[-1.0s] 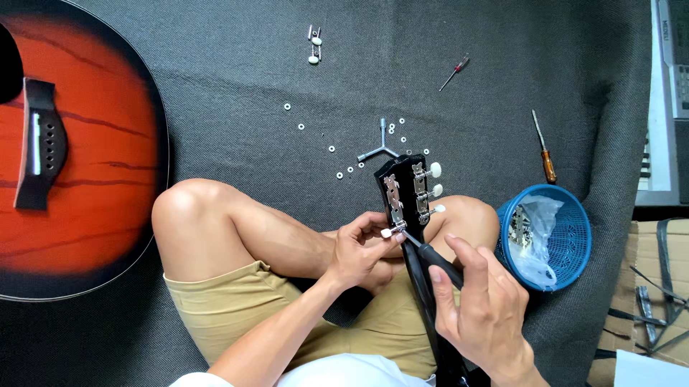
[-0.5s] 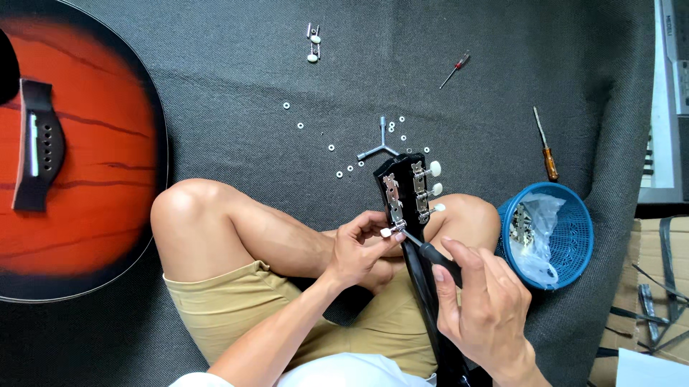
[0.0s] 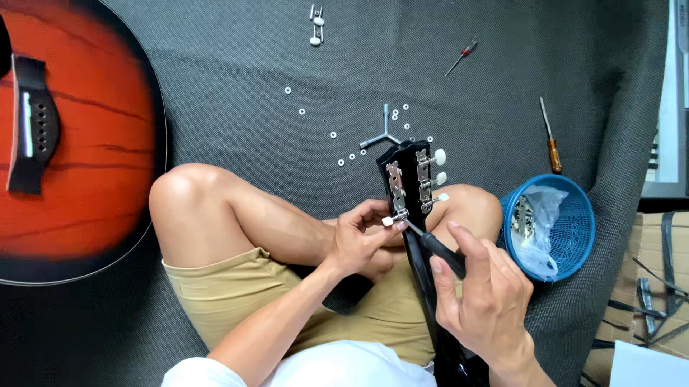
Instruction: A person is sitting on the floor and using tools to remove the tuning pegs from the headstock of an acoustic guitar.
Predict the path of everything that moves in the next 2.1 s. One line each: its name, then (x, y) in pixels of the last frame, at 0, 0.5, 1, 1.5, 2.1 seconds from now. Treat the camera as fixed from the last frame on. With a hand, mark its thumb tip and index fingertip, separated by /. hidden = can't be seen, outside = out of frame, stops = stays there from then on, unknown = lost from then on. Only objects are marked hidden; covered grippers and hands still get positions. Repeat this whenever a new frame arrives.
black-handled screwdriver: (438, 248) (439, 250) (435, 251) (437, 253) (487, 274)
right hand: (438, 260)/(453, 230) (441, 260)/(459, 226) (442, 257)/(454, 227) (445, 262)/(453, 229) (508, 282)/(492, 247)

